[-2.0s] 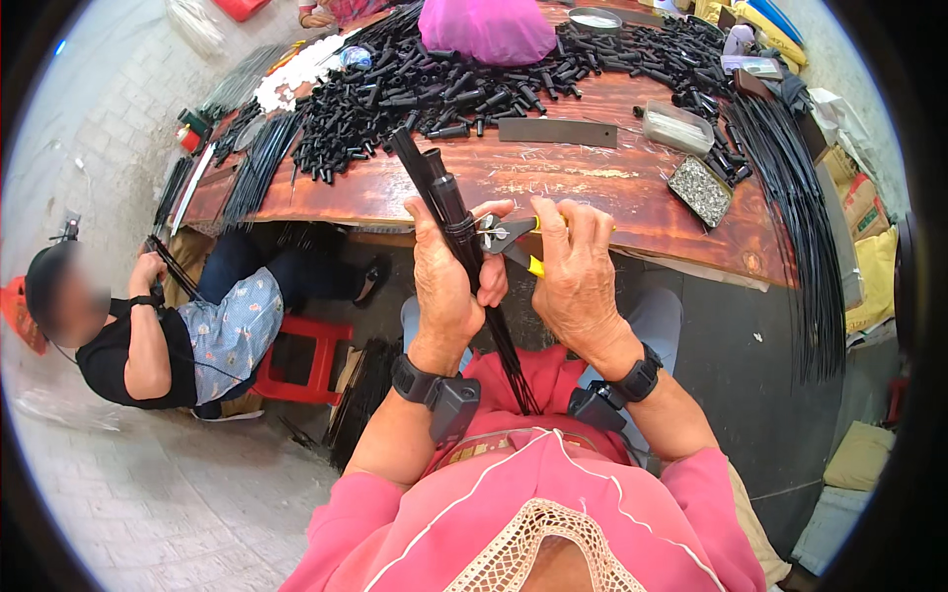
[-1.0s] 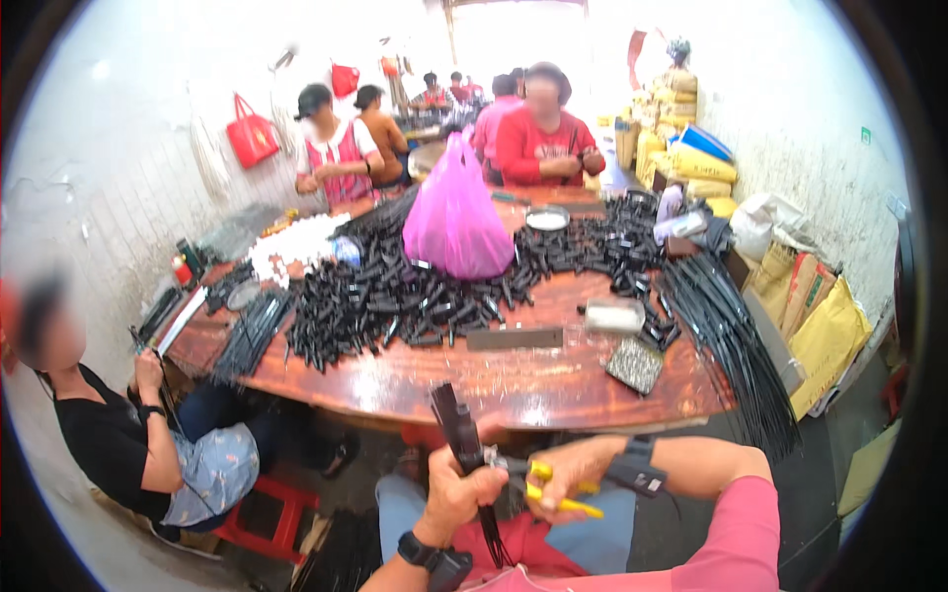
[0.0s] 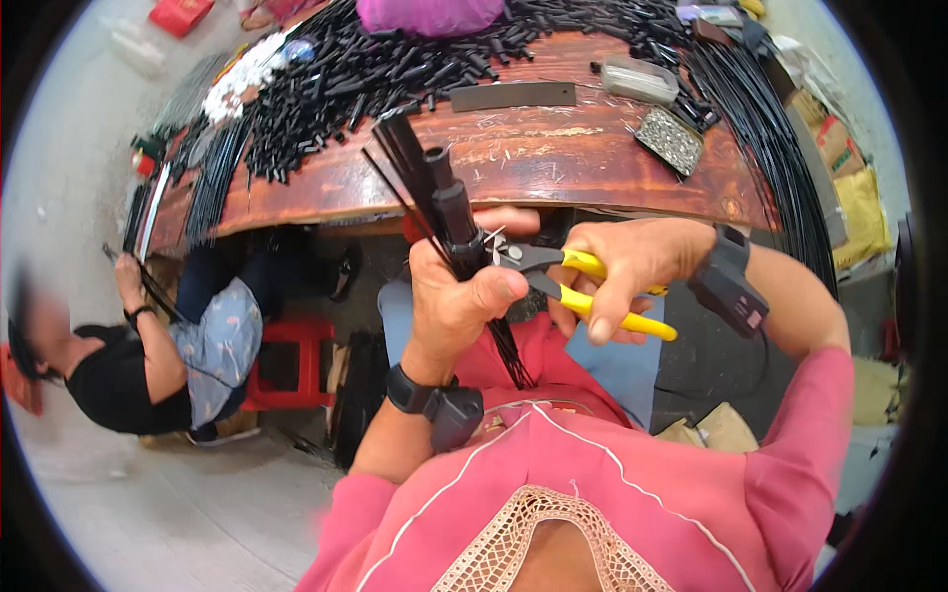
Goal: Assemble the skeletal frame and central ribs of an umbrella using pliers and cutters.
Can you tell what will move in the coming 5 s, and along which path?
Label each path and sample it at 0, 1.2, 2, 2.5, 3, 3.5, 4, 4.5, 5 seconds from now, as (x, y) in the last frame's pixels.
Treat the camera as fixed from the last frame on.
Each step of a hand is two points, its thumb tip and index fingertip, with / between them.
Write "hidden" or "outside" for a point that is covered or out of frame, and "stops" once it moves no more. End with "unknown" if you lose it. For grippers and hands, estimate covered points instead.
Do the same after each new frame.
black umbrella rib bundle with runner: (468, 258) (430, 237) (394, 242) (396, 248) (399, 246) (403, 243) (437, 259) (443, 263) (446, 256)
yellow-handled cutting pliers: (569, 278) (507, 226) (539, 356) (491, 239) (472, 217) (485, 209) (547, 253) (552, 279) (554, 270)
left hand: (526, 272)/(518, 223) (355, 194)/(464, 183) (313, 234)/(416, 168) (333, 233)/(423, 179) (335, 235)/(426, 181) (340, 231)/(434, 181) (482, 258)/(488, 212) (489, 277)/(500, 230) (492, 267)/(502, 216)
right hand: (598, 345)/(599, 333) (535, 243)/(537, 219) (543, 377)/(506, 359) (521, 253)/(496, 210) (507, 224)/(472, 170) (504, 205)/(498, 184) (597, 323)/(555, 289) (587, 349)/(574, 350) (588, 343)/(557, 304)

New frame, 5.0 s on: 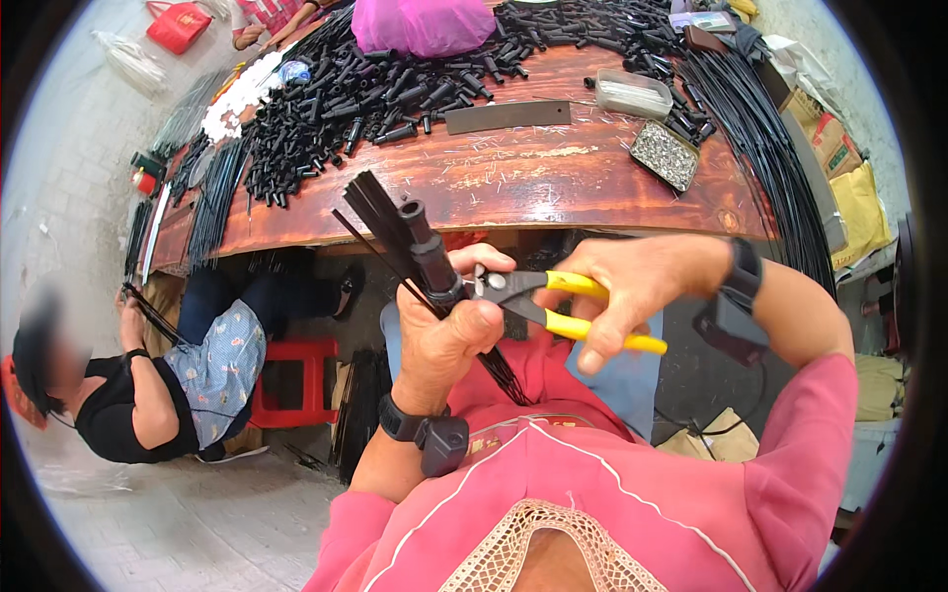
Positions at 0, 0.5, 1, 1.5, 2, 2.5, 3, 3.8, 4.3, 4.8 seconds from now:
black umbrella rib bundle with runner: (444, 293) (439, 286) (439, 286) (429, 275) (435, 275) (423, 271) (428, 274) (439, 266) (438, 254) (437, 272)
yellow-handled cutting pliers: (551, 300) (543, 285) (545, 264) (511, 255) (523, 242) (584, 181) (647, 136) (633, 128) (680, 119) (580, 152)
left hand: (489, 305)/(499, 249) (486, 303)/(488, 237) (356, 275)/(487, 226) (356, 238)/(473, 219) (355, 237)/(474, 211) (347, 233)/(457, 200) (359, 230)/(453, 201) (369, 221)/(465, 199) (369, 218)/(475, 200) (360, 228)/(472, 202)
right hand: (585, 373)/(555, 332) (586, 357)/(580, 323) (588, 310)/(568, 297) (549, 283)/(528, 209) (542, 238)/(561, 206) (586, 207)/(598, 195) (672, 156)/(670, 143) (657, 146)/(655, 141) (657, 159)/(649, 142) (531, 225)/(517, 186)

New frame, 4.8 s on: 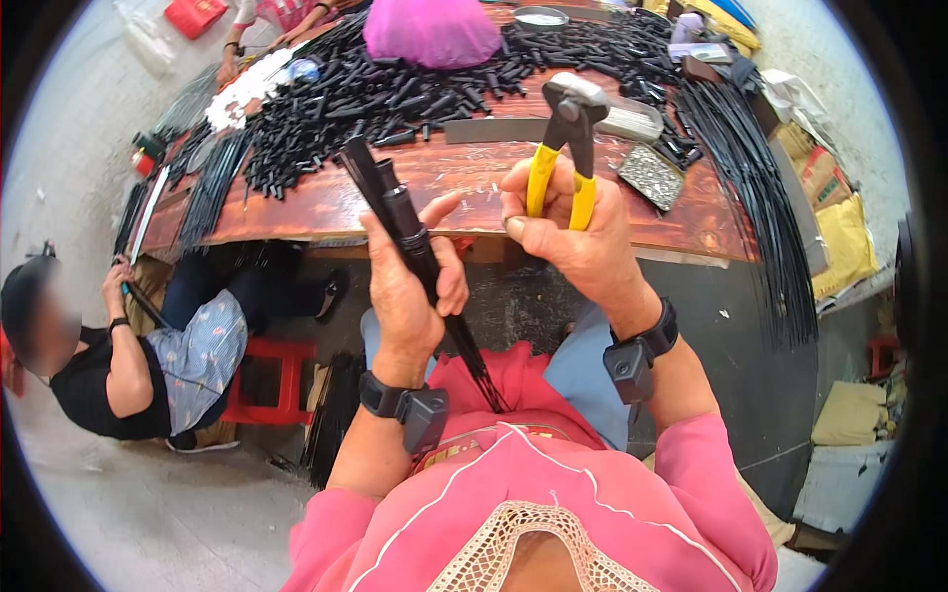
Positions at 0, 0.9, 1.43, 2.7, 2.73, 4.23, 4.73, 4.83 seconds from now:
black umbrella rib bundle with runner: (424, 266) (417, 270) stops
yellow-handled cutting pliers: (566, 160) (461, 203) (490, 172) (466, 177) (466, 183) (489, 243) (508, 257) (512, 245)
left hand: (355, 218)/(462, 204) (344, 225)/(453, 207) (347, 222)/(447, 224) (339, 231)/(448, 203) (336, 232)/(445, 203) (340, 226)/(455, 212) stops
right hand: (516, 225)/(506, 189) (441, 245)/(429, 205) (442, 232)/(439, 197) (431, 249)/(427, 227) (441, 248)/(439, 224) (520, 251)/(517, 228) (537, 269)/(530, 237) (541, 268)/(542, 239)

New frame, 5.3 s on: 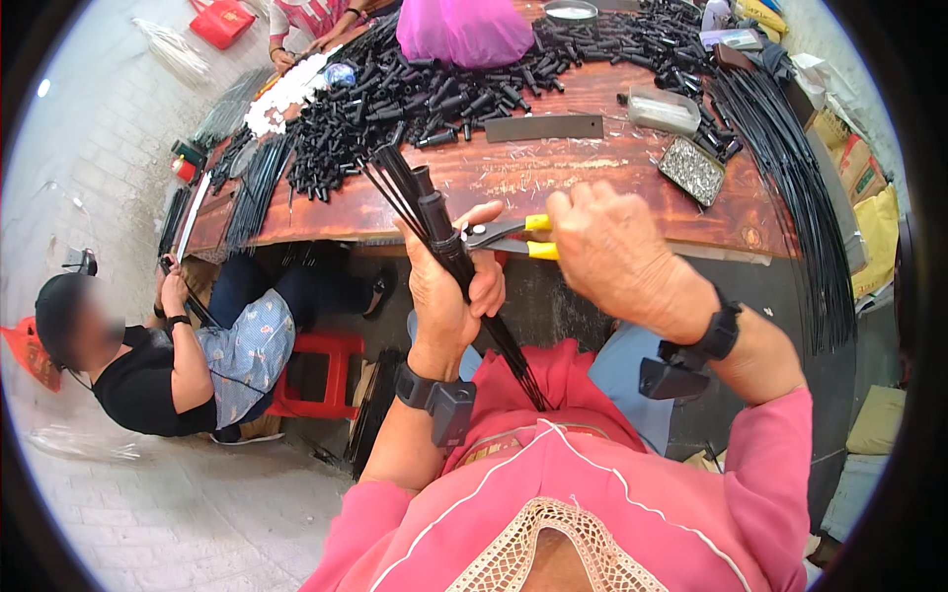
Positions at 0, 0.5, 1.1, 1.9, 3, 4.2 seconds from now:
black umbrella rib bundle with runner: (458, 266) (443, 258) (355, 289) (481, 287) (470, 318) (452, 312)
yellow-handled cutting pliers: (530, 237) (581, 167) (605, 179) stops
left hand: (397, 221)/(493, 200) (388, 218)/(462, 182) (271, 207)/(294, 185) (283, 252)/(304, 227) (291, 301)/(310, 280) (265, 337)/(278, 311)
right hand: (567, 238)/(570, 219) (577, 185)/(589, 169) outside outside unknown

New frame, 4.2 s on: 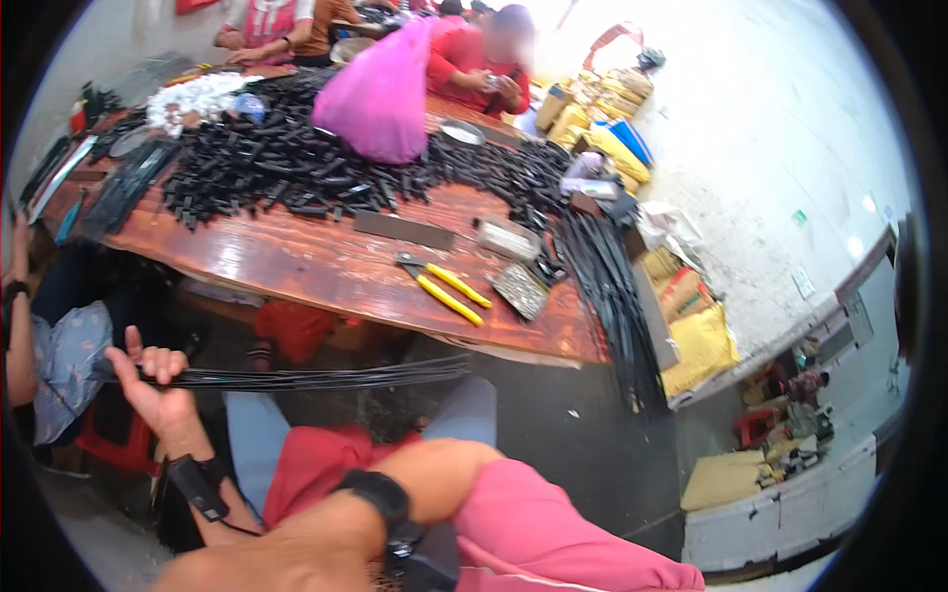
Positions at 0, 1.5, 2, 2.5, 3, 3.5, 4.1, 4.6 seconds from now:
black umbrella rib bundle with runner: (296, 379) (402, 328) (427, 311) (414, 320) (412, 322) (385, 333) (391, 329) (394, 322)
left hand: (113, 346)/(133, 323) (422, 271)/(409, 230) (417, 193)/(443, 229) (400, 192)/(426, 217) (395, 196)/(415, 219) (379, 199)/(373, 212) (385, 235)/(388, 215) (380, 202)/(391, 205)
right hand: outside (430, 245)/(424, 247) (442, 230)/(438, 229) (457, 208)/(426, 219) (444, 216)/(426, 237) (383, 237)/(395, 241) (404, 227)/(395, 229) (395, 233)/(393, 241)

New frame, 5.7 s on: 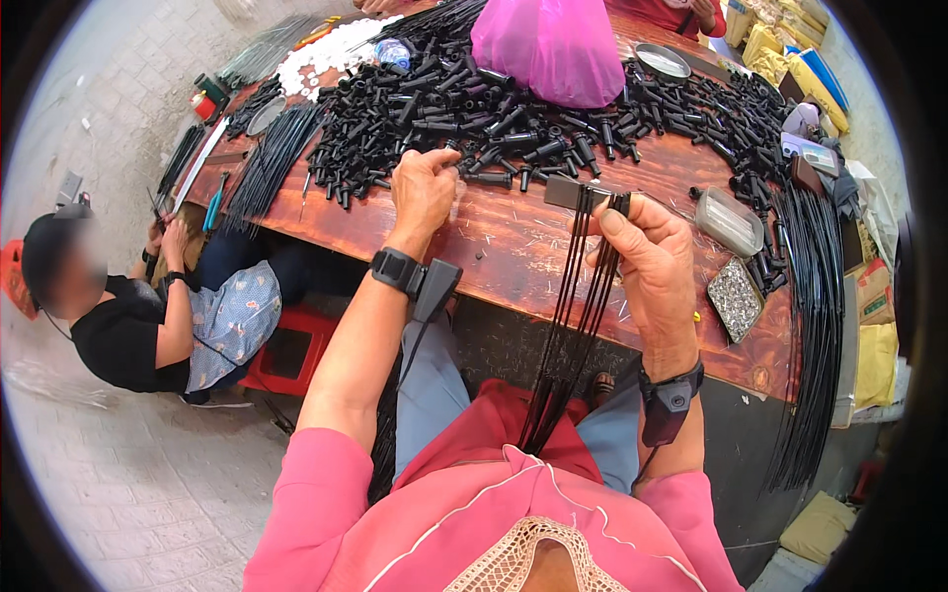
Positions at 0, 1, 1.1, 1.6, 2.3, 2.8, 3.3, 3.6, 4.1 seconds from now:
black umbrella rib bundle with runner: (570, 318) (582, 381) (584, 390) (575, 410) (573, 407) (571, 400) stops
black plastic umbrella top notch: hidden (522, 143) (563, 165) (570, 230) (569, 235) (575, 222) (581, 243) (579, 235) (584, 247)
left hand: (455, 170)/(456, 158) (501, 137)/(526, 130) (537, 152)/(568, 147) (553, 208)/(598, 192) (549, 210)/(590, 198) (553, 201)/(570, 188) (558, 216)/(589, 211) (568, 249)/(590, 207) (567, 250)/(596, 218)
right hand: (610, 217)/(598, 210) (600, 276)/(590, 271) (594, 288)/(584, 283) (581, 307)/(575, 306) (573, 296)/(565, 296) (573, 278)/(568, 280) (570, 289)/(573, 292) (572, 280)/(574, 283) (608, 276)/(582, 296)

